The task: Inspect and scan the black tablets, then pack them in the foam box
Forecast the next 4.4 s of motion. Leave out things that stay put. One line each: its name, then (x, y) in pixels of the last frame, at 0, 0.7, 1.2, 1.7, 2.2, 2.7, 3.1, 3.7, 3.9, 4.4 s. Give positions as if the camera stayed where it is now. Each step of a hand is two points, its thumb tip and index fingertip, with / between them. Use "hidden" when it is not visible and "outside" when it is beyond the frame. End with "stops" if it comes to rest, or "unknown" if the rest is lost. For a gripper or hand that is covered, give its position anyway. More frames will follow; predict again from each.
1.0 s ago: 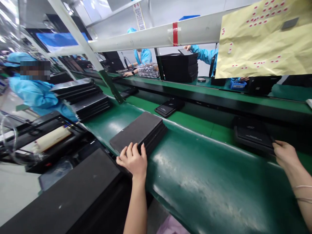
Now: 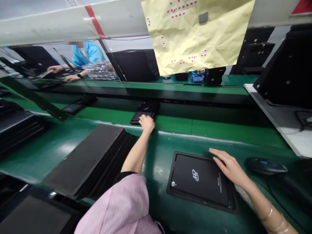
black tablet: (145, 111) (196, 159) (193, 194) (196, 192) (187, 182) (198, 178) (199, 176) (200, 173) stops
black foam tray: (145, 113) (200, 160) (200, 185) (204, 183) (202, 179) stops
left hand: (157, 117)/(154, 114) (199, 182)/(203, 170) (174, 171)/(172, 157) (193, 220)/(174, 170) (185, 210)/(168, 168) (167, 171)/(175, 156) (182, 161)/(180, 156) (182, 161)/(183, 156) (182, 160)/(182, 155) (181, 160)/(180, 155)
right hand: (213, 160)/(208, 153) (213, 153)/(208, 140) (204, 159)/(199, 155) (192, 175)/(196, 162) (205, 178)/(198, 175) (199, 183)/(197, 181) (188, 159)/(186, 154) (187, 159)/(185, 154) (188, 159)/(185, 155) (213, 157)/(210, 155)

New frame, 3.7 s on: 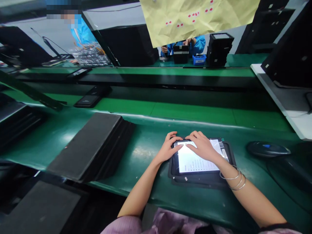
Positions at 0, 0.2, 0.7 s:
right hand: (187, 144)/(185, 140) (188, 144)/(185, 140) (214, 141)/(210, 139)

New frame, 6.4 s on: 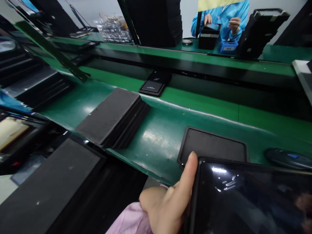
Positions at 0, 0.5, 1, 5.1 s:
black tablet: (256, 198) (233, 174) (215, 154) hidden
left hand: (191, 196)/(185, 162) (197, 169)/(188, 134) (197, 148)/(189, 132) (192, 107)/(183, 94)

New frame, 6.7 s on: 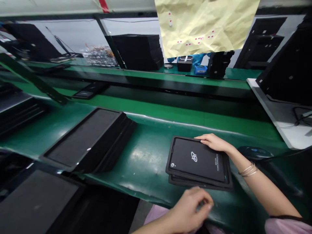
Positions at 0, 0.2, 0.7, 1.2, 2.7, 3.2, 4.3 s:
black tablet: (197, 159) (198, 161) (199, 163) (194, 151) (197, 160) (197, 160) (206, 161)
left hand: (208, 205)/(211, 207) (182, 171)/(178, 159) (184, 174)/(172, 150) (169, 161)/(171, 152) (180, 147)/(179, 143) (179, 146)/(179, 143) (173, 146)/(176, 137)
right hand: (201, 140)/(193, 140) (195, 144)/(192, 142) (189, 151)/(192, 146) (203, 157)/(196, 153) (185, 145)/(183, 144) (185, 145)/(183, 142) (234, 157)/(233, 150)

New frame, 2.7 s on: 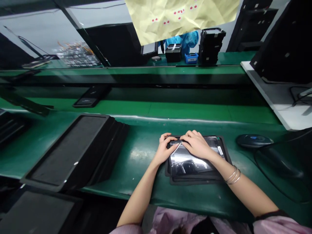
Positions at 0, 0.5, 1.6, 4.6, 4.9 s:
black tablet: (196, 157) (196, 157) (206, 158) (186, 186) (185, 181)
left hand: (177, 145)/(176, 141) (176, 144)/(176, 141) (169, 147)/(172, 136) (146, 165)/(142, 149) (131, 174)/(140, 177)
right hand: (182, 143)/(180, 141) (183, 142)/(180, 140) (234, 150)/(232, 141) outside/(232, 183) (238, 188)/(225, 171)

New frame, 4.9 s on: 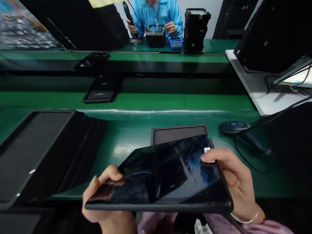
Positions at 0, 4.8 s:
black foam tray: (179, 138) outside
left hand: (101, 177)/(114, 178) (12, 179)/(12, 173)

